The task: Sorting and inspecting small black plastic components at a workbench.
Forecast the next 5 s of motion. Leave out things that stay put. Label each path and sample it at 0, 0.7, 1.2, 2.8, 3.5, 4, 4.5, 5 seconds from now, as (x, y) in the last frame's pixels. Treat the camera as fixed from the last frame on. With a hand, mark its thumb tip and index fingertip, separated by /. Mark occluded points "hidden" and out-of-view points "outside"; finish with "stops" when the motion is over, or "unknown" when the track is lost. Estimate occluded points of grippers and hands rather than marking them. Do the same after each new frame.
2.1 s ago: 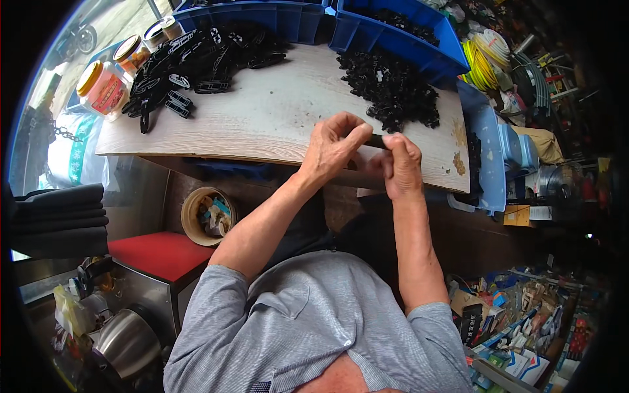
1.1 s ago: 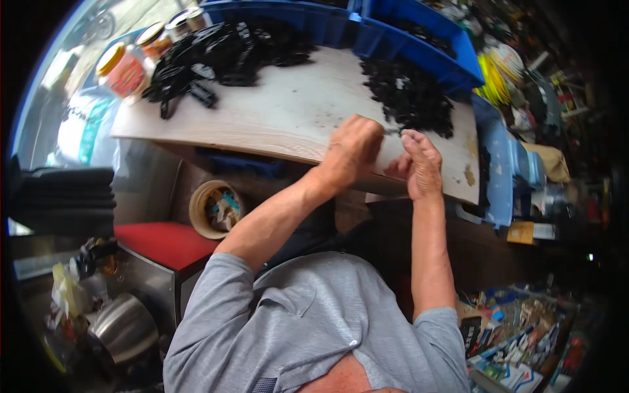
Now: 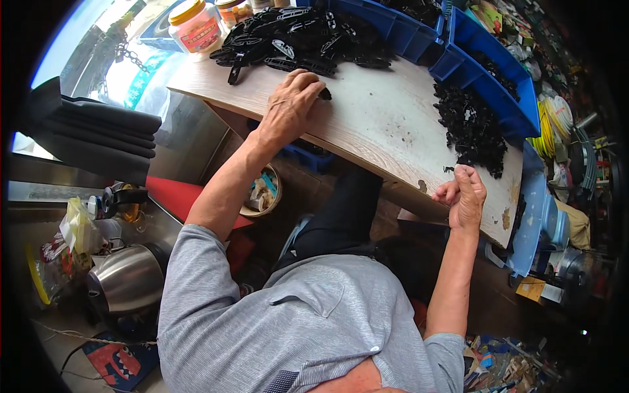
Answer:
black oblong plastic shell: (323, 93) (344, 89) (390, 145) (448, 172) (443, 170) (446, 174) (480, 184) hidden
left hand: (318, 100)/(324, 84) (341, 95)/(335, 90) (384, 141)/(379, 130) (444, 165)/(442, 166) (445, 173)/(443, 170) (441, 164)/(440, 167) (453, 143)/(446, 132) (436, 138)/(440, 134)
right hand: (460, 166)/(456, 169) (460, 164)/(456, 167) (459, 168)/(457, 172) (455, 172)/(454, 168) (458, 173)/(456, 170) (450, 169)/(445, 182) (491, 189)/(481, 208) (514, 200)/(505, 203)

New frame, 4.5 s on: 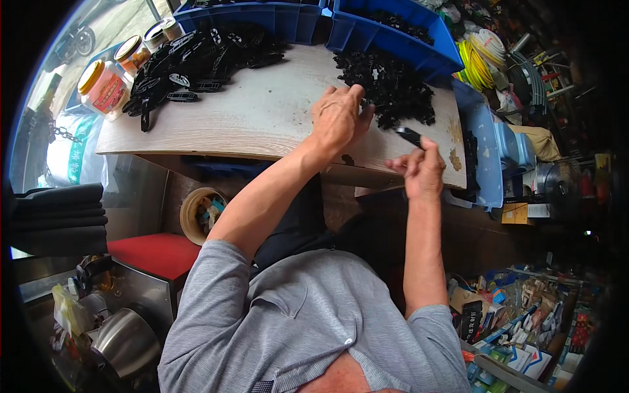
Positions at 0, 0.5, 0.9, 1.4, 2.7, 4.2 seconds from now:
black oblong plastic shell: (207, 86) (207, 86) (207, 86) (207, 86) (268, 86) (364, 130)
small black plastic clip: hidden hidden (359, 110) (363, 126) (367, 130) hidden
left hand: (369, 107)/(359, 99) (351, 108)/(353, 103) (347, 123)/(351, 118) (350, 142)/(355, 133) (271, 96)/(270, 80) (359, 124)/(360, 129)
right hand: (425, 138)/(421, 160) (457, 140)/(450, 146) (390, 125)/(388, 124) (367, 125)/(367, 121) (376, 124)/(377, 125) (375, 125)/(373, 125)

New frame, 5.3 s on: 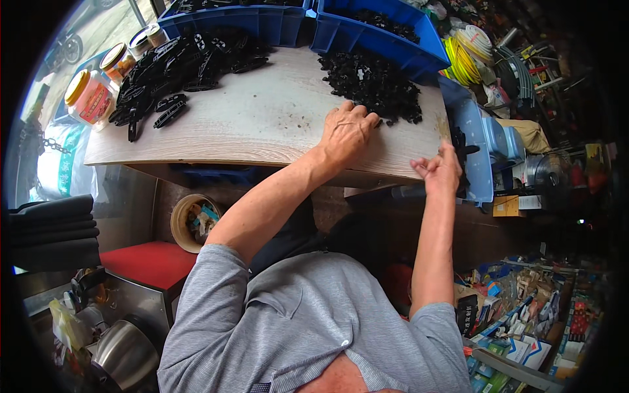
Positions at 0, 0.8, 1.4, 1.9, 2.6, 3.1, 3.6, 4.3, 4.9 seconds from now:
black oblong plastic shell: (170, 115) (170, 115) (170, 115) (170, 115) (177, 113) (231, 105) (275, 115) (346, 134) (349, 135)
small black plastic clip: hidden (362, 119) (354, 119) (347, 119) (347, 130) (348, 129) (350, 128) hidden hidden
left hand: (369, 127)/(371, 124) (351, 126)/(354, 120) (360, 123)/(361, 122) (338, 119)/(340, 122) (183, 117)/(174, 105) (232, 109)/(226, 103) (268, 124)/(267, 113) (352, 138)/(351, 131) (342, 130)/(342, 133)
right hand: (444, 139)/(437, 146) (365, 120)/(365, 126) (367, 118)/(364, 122) (357, 122)/(354, 118) (356, 125)/(356, 127) (358, 125)/(358, 127) (360, 123)/(360, 126) (366, 128)/(368, 124) (357, 129)/(356, 140)

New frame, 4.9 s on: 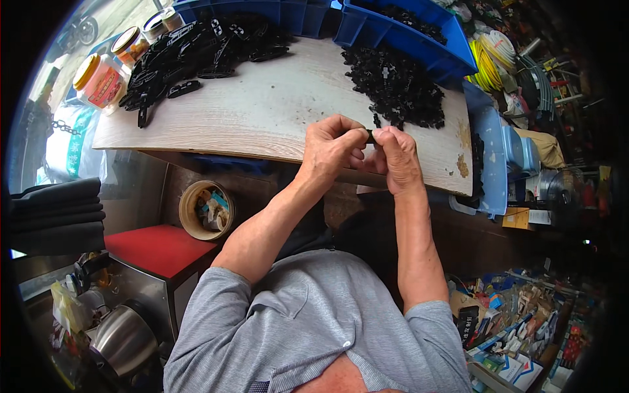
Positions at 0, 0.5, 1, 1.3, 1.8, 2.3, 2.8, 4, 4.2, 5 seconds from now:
black oblong plastic shell: (371, 137) (413, 133) hidden hidden hidden hidden hidden hidden hidden hidden
black oblong plastic shell: (184, 88) (184, 88) (184, 88) (184, 88) (184, 88) (184, 88) (191, 94) (357, 139) (365, 144) (363, 144)
small black plastic clip: (376, 120) (376, 120) (381, 127) (384, 130) (379, 129) (378, 134) (377, 139) hidden hidden hidden
left hand: (363, 131)/(363, 134) (359, 114)/(363, 105) (375, 125)/(375, 122) (378, 126)/(375, 126) (376, 134)/(375, 131) (379, 138)/(376, 136) (210, 92)/(194, 85) (364, 144)/(365, 137) (362, 134)/(361, 137) (189, 101)/(164, 95)
right hand: (379, 131)/(377, 142) (433, 135)/(424, 160) (451, 141)/(445, 146) (394, 132)/(392, 130) (388, 134)/(386, 133) (384, 134)/(381, 134) (388, 132)/(386, 134) (380, 135)/(378, 132) (378, 133)/(376, 130) (386, 134)/(382, 153)

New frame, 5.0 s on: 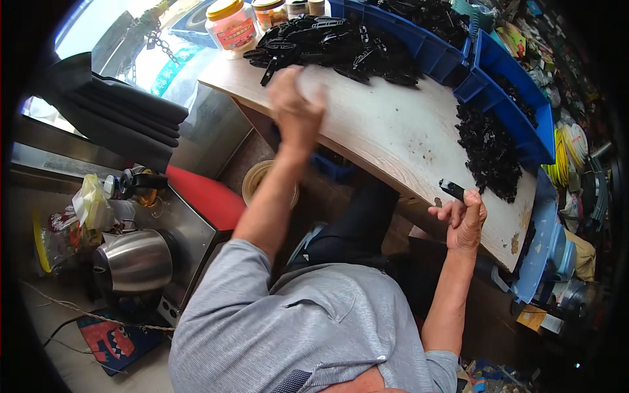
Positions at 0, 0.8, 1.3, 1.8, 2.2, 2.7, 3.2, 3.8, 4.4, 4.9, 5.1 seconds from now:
black oblong plastic shell: (268, 74) (399, 127) (408, 134) (408, 134) (408, 134) (418, 138) (414, 142) (449, 185) (454, 187) (487, 197) (521, 222)
small black plastic clip: hidden (479, 188) (477, 186) (472, 194) (464, 188) (458, 192) (461, 187) hidden hidden hidden hidden
left hand: (319, 85)/(300, 68) (391, 131)/(394, 119) (418, 160)/(420, 148) (468, 195)/(473, 187) (461, 182)/(459, 181) (424, 151)/(415, 136) (404, 149)/(407, 136) (455, 191)/(455, 185) (451, 179)/(449, 182) (367, 93)/(371, 74) (347, 86)/(355, 70)
right hand: (472, 189)/(462, 204) (512, 212)/(506, 218) (478, 187)/(479, 196) (479, 196)/(474, 203) (475, 191)/(470, 186) (470, 192)/(468, 191) (472, 190)/(471, 188) (468, 187)/(467, 185) (464, 187)/(460, 194) (501, 207)/(488, 225) (528, 226)/(515, 229)

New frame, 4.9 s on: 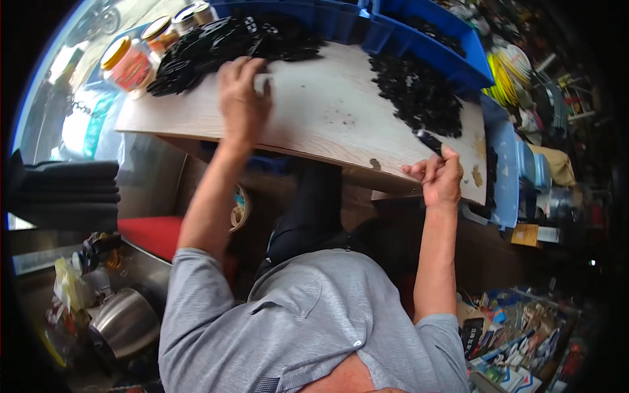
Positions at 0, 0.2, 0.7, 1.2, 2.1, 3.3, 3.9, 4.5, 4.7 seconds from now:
black oblong plastic shell: (429, 141) (478, 154) hidden hidden hidden hidden hidden hidden hidden
black oblong plastic shell: (254, 70) (256, 70) (304, 78) (322, 89) (316, 93) (316, 93) (374, 129) (389, 137) (389, 135)
left hand: (268, 81)/(265, 61) (250, 81)/(253, 63) (295, 86)/(300, 71) (319, 93)/(315, 81) (329, 114)/(327, 109) (373, 116)/(370, 114) (373, 133)/(373, 123) (386, 131)/(384, 134) (382, 128)/(380, 134)
right hand: (449, 147)/(440, 169) (486, 156)/(474, 163) (425, 129)/(426, 132) (415, 127)/(416, 129) (408, 121)/(411, 122) (399, 130)/(399, 128) (407, 130)/(405, 126) (397, 133)/(399, 130) (399, 130)/(398, 129)

